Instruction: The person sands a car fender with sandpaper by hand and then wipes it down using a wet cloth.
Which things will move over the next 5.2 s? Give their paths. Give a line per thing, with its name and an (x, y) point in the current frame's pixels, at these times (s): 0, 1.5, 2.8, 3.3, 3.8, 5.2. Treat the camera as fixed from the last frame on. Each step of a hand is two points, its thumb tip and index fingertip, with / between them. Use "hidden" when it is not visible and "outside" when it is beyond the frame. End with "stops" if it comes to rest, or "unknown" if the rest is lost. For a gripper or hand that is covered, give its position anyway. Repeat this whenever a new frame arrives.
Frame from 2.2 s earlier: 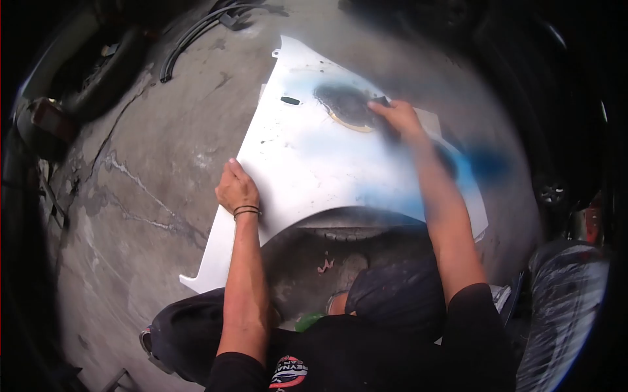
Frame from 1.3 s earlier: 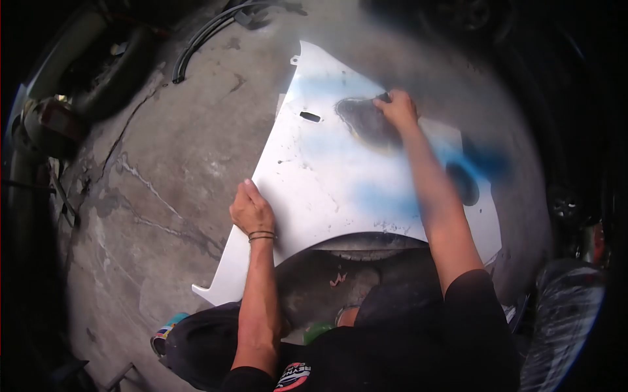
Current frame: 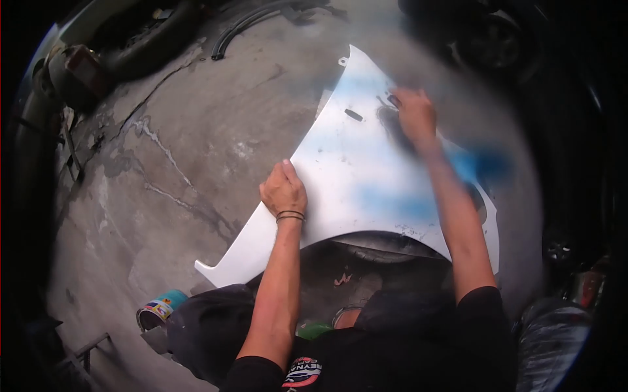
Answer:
dark sandpaper pad: (394, 100) (365, 146) (418, 121) (426, 147) (438, 173) (404, 143)
right hand: (395, 100)/(395, 93) (340, 159)/(337, 138) (415, 121)/(415, 112) (418, 150)/(417, 139) (430, 181)/(433, 166) (400, 154)/(398, 139)

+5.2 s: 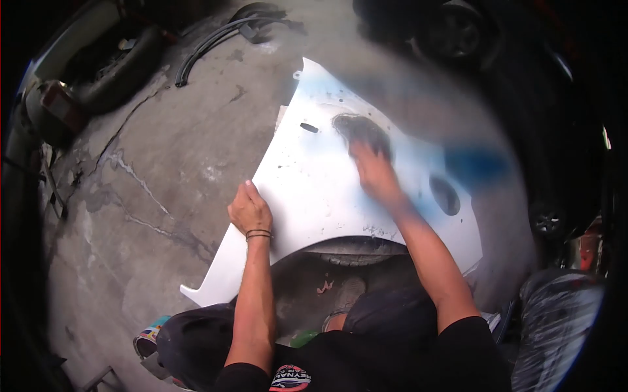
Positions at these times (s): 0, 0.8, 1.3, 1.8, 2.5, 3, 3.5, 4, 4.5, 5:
dark sandpaper pad: (361, 147) (358, 138) (384, 139) (362, 113) (352, 114) (356, 108) (355, 144) (329, 119) (345, 114) (352, 109)
right hand: (358, 159)/(354, 144) (362, 140)/(358, 135) (381, 139)/(380, 137) (356, 126)/(366, 120) (348, 124)/(358, 119) (358, 116)/(362, 111) (357, 155)/(351, 138) (340, 134)/(340, 123) (354, 128)/(355, 121) (359, 120)/(361, 112)

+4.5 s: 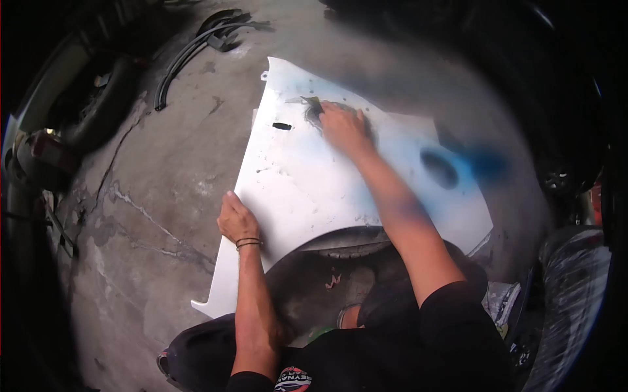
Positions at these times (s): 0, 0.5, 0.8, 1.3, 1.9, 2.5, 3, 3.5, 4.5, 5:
dark sandpaper pad: (315, 105) (323, 98) (347, 120) (369, 140) (328, 148) (308, 153) (360, 135) (354, 123) (385, 185) (368, 149)
left hand: (230, 194)/(238, 200) (231, 193)/(237, 201) (231, 193)/(237, 200) (231, 193)/(236, 199) (232, 193)/(236, 198) (231, 193)/(235, 199) (232, 195)/(237, 200) (232, 195)/(237, 203) (359, 170)/(375, 164) (362, 158)/(373, 137)
right hand: (326, 117)/(328, 109) (332, 107)/(334, 98) (348, 130)/(353, 121) (372, 151)/(373, 136) (338, 162)/(340, 141) (318, 166)/(320, 146) (369, 147)/(367, 133) (360, 136)/(355, 127) (428, 218)/(419, 200) (448, 285)/(444, 285)

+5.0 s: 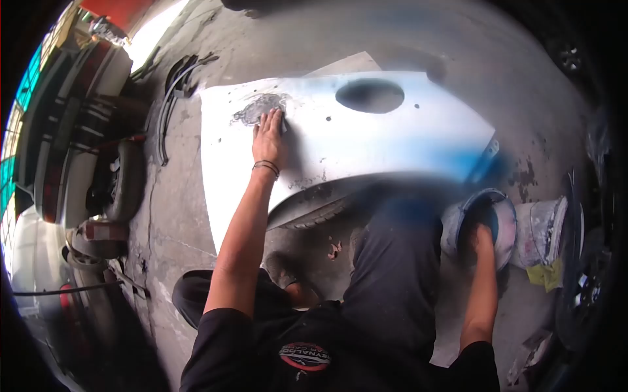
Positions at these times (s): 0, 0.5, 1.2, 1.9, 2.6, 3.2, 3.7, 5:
dark sandpaper pad: (279, 122) (282, 119) (274, 117) (291, 101) (238, 121) (233, 119) (286, 91) (225, 136)
left hand: (277, 133)/(278, 110) (306, 130)/(292, 109) (290, 128)/(282, 110) (312, 110)/(303, 96) (254, 123)/(243, 112) (246, 124)/(242, 111) (307, 95)/(299, 82) (240, 134)/(228, 124)
right hand: (477, 221)/(473, 222) (449, 140)/(455, 157) (331, 157)/(312, 117) (339, 151)/(318, 119) (332, 161)/(313, 117) (332, 163)/(311, 119) (335, 162)/(315, 123) (332, 161)/(328, 115)

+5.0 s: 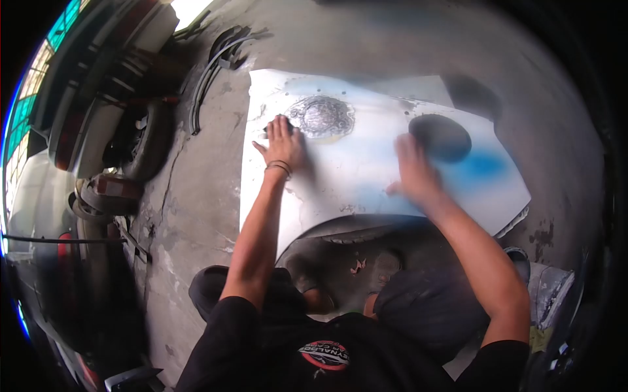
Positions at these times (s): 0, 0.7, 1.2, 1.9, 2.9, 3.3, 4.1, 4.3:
dark sandpaper pad: (278, 128) (302, 159) (257, 165) (350, 155) (323, 110) (350, 120) (333, 100) (339, 109)
left hand: (296, 131)/(283, 116) (324, 176)/(309, 150) (271, 165)/(251, 156) (372, 177)/(359, 148) (338, 115)/(328, 99) (362, 135)/(356, 114) (239, 151)/(249, 164) (240, 151)/(248, 165)
right hand: (391, 190)/(400, 142) (402, 180)/(397, 142) (410, 176)/(403, 135) (408, 176)/(411, 130) (407, 175)/(414, 128) (383, 135)/(394, 116) (324, 114)/(341, 100) (327, 118)/(344, 105)

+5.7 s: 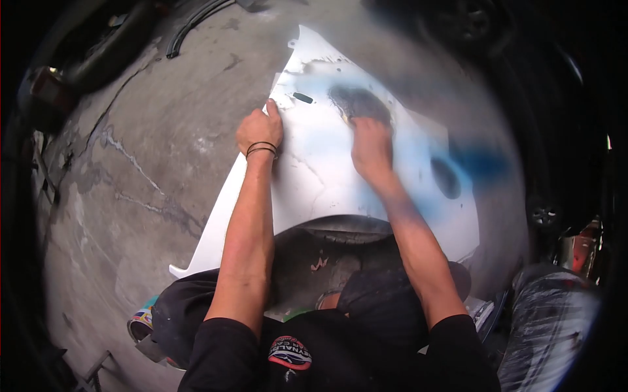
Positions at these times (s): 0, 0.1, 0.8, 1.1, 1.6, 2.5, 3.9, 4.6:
dark sandpaper pad: (357, 121) (345, 114) (473, 315) hidden hidden hidden hidden hidden
yellow-green cloth: (464, 346) (464, 346) (464, 346) (464, 346) (508, 309) (326, 177) (361, 69) (499, 179)
left hand: (271, 102)/(262, 121) (271, 102)/(262, 120) (259, 89)/(247, 82) (289, 50)/(278, 44) (347, 119)/(331, 101) (189, 189)/(187, 182) (240, 210)/(222, 169) (236, 207)/(219, 174)
right hand: (360, 130)/(353, 119) (355, 127)/(348, 117) (470, 313)/(472, 309) (470, 334)/(478, 334) (523, 321)/(529, 315) (294, 179)/(327, 157) (370, 72)/(376, 73) (511, 168)/(506, 172)

